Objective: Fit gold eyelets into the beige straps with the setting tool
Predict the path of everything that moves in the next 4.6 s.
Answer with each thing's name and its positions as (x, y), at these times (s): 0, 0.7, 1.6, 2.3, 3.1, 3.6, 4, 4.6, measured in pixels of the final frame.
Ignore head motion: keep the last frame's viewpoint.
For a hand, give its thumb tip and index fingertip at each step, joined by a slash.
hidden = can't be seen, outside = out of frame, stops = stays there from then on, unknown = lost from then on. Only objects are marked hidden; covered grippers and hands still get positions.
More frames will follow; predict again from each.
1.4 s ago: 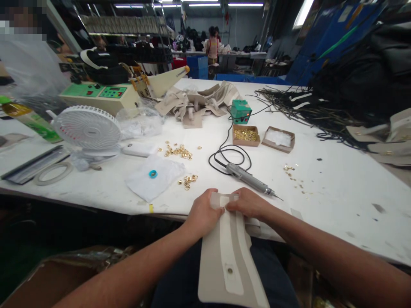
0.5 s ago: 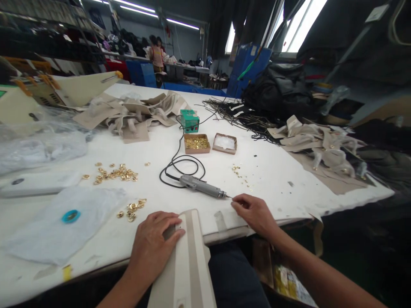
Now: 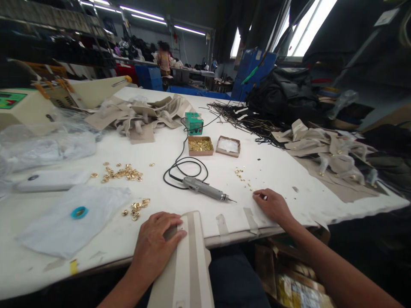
beige strap panel with wrapped handle: (184, 272) (184, 281) (186, 287) (185, 295) (185, 292) (185, 293) (182, 289) (187, 291)
left hand: (182, 230)/(181, 223) (180, 234)/(181, 227) (181, 236)/(181, 230) (185, 238)/(183, 228) stops
right hand: (256, 196)/(254, 196) (257, 196)/(258, 200) (245, 204)/(248, 206) (181, 231)/(182, 237) (180, 232)/(186, 235) (181, 231)/(185, 234) (185, 223)/(187, 225) (202, 193)/(203, 192)

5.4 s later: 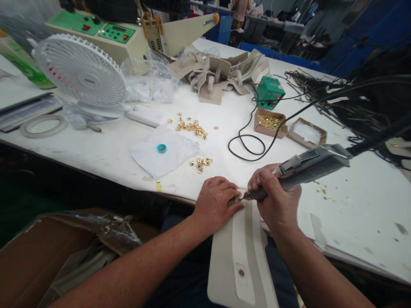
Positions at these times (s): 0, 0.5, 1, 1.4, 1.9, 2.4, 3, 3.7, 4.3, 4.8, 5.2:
beige strap panel with wrapped handle: (240, 252) (240, 252) (242, 253) (250, 252) (254, 252) (259, 251) (257, 246) (256, 246) (249, 238) (247, 256) (255, 273)
grey corded electric setting tool: (301, 170) (299, 172) (294, 175) (305, 177) (307, 178) (315, 179) (299, 185) (307, 182) (294, 155) (289, 191) (289, 191)
small gold screw cap: (238, 198) (238, 198) (240, 198) (243, 198) (243, 198) (245, 198) (243, 198) (243, 198) (244, 200) (247, 214) hidden
left hand: (244, 205)/(243, 197) (244, 205)/(242, 197) (245, 204)/(243, 197) (247, 202)/(245, 197) (247, 202)/(244, 198) (248, 204)/(246, 196) (247, 203)/(245, 198) (249, 205)/(246, 198) (247, 207)/(246, 193) (245, 204)/(247, 190) (238, 250)/(219, 206)
right hand: (260, 170)/(263, 180) (257, 172)/(260, 181) (250, 180)/(257, 188) (255, 181)/(262, 188) (258, 183)/(266, 188) (264, 182)/(271, 187) (257, 185)/(265, 192) (262, 184)/(266, 189) (267, 172)/(272, 175) (269, 207)/(268, 192) (258, 253)/(255, 259)

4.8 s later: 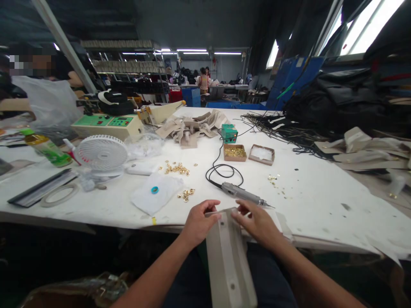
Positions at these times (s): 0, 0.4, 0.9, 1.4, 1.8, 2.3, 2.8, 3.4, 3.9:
beige strap panel with wrapped handle: (227, 257) (218, 249) (206, 248) (212, 244) (214, 246) (211, 253) (225, 236) (215, 240) (219, 244)
left hand: (218, 215)/(219, 204) (204, 235)/(195, 216) (198, 233)/(210, 229) (206, 240)/(217, 233) (208, 248)/(219, 243) (199, 228)/(210, 226) (225, 247)/(235, 253) (225, 240)/(231, 253) (223, 241)/(231, 249)
right hand: (235, 212)/(235, 202) (218, 236)/(217, 241) (215, 239)/(212, 232) (214, 240)/(220, 251) (215, 237)/(213, 258) (224, 231)/(224, 228) (232, 210)/(232, 217) (229, 257)/(228, 255) (240, 262)/(230, 256)

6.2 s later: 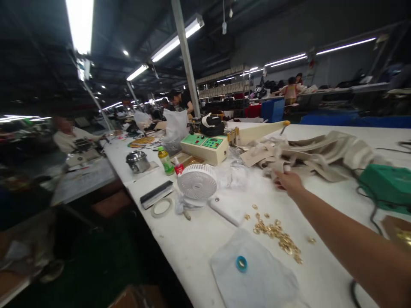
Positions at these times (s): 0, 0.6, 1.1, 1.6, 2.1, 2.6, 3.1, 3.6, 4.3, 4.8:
beige strap panel with wrapped handle: (277, 169) outside hidden hidden outside outside hidden hidden hidden hidden
right hand: (273, 170)/(275, 173) outside unknown

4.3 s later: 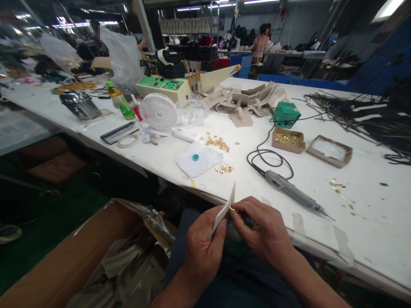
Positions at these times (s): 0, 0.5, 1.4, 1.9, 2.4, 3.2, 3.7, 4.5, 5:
beige strap panel with wrapped handle: (224, 216) (225, 213) (233, 230) (241, 231) (243, 226) (247, 217) (245, 211) (245, 210) (244, 227)
left hand: (223, 224)/(229, 207) (225, 225)/(231, 206) (231, 199)/(219, 176) (245, 196)/(245, 194) (241, 195)/(246, 179) (248, 193)/(245, 187) (247, 192)/(243, 187) (247, 193)/(244, 187) (245, 198)/(248, 192)
right hand: (234, 212)/(230, 214) (232, 207)/(231, 212) (248, 190)/(239, 201) (249, 196)/(253, 200) (250, 195)/(250, 198) (252, 189)/(254, 184) (385, 212)/(377, 212) (369, 209)/(361, 210) (368, 215)/(368, 218)

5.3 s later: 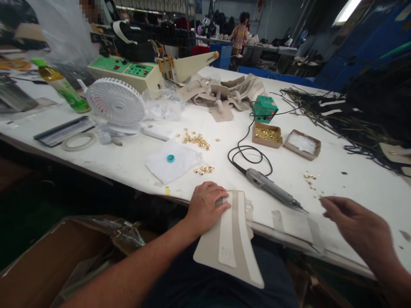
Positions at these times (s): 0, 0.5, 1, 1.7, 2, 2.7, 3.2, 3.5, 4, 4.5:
beige strap panel with wrapped handle: (229, 238) (230, 243) (232, 243) (229, 239) (228, 236) (229, 238) (231, 245) (230, 243) (233, 244) (234, 245)
grey corded electric setting tool: (272, 188) (272, 188) (272, 188) (272, 188) (272, 188) (272, 174) (262, 170) (260, 171) (255, 174) (259, 174)
right hand: (322, 203)/(325, 204) (230, 200)/(232, 206) (228, 200)/(228, 203) (227, 200)/(230, 201) (230, 196)/(229, 197) (274, 177)/(264, 175) (230, 174)/(236, 185) (227, 175)/(234, 186) (223, 182)/(231, 187) (228, 179)/(236, 185)

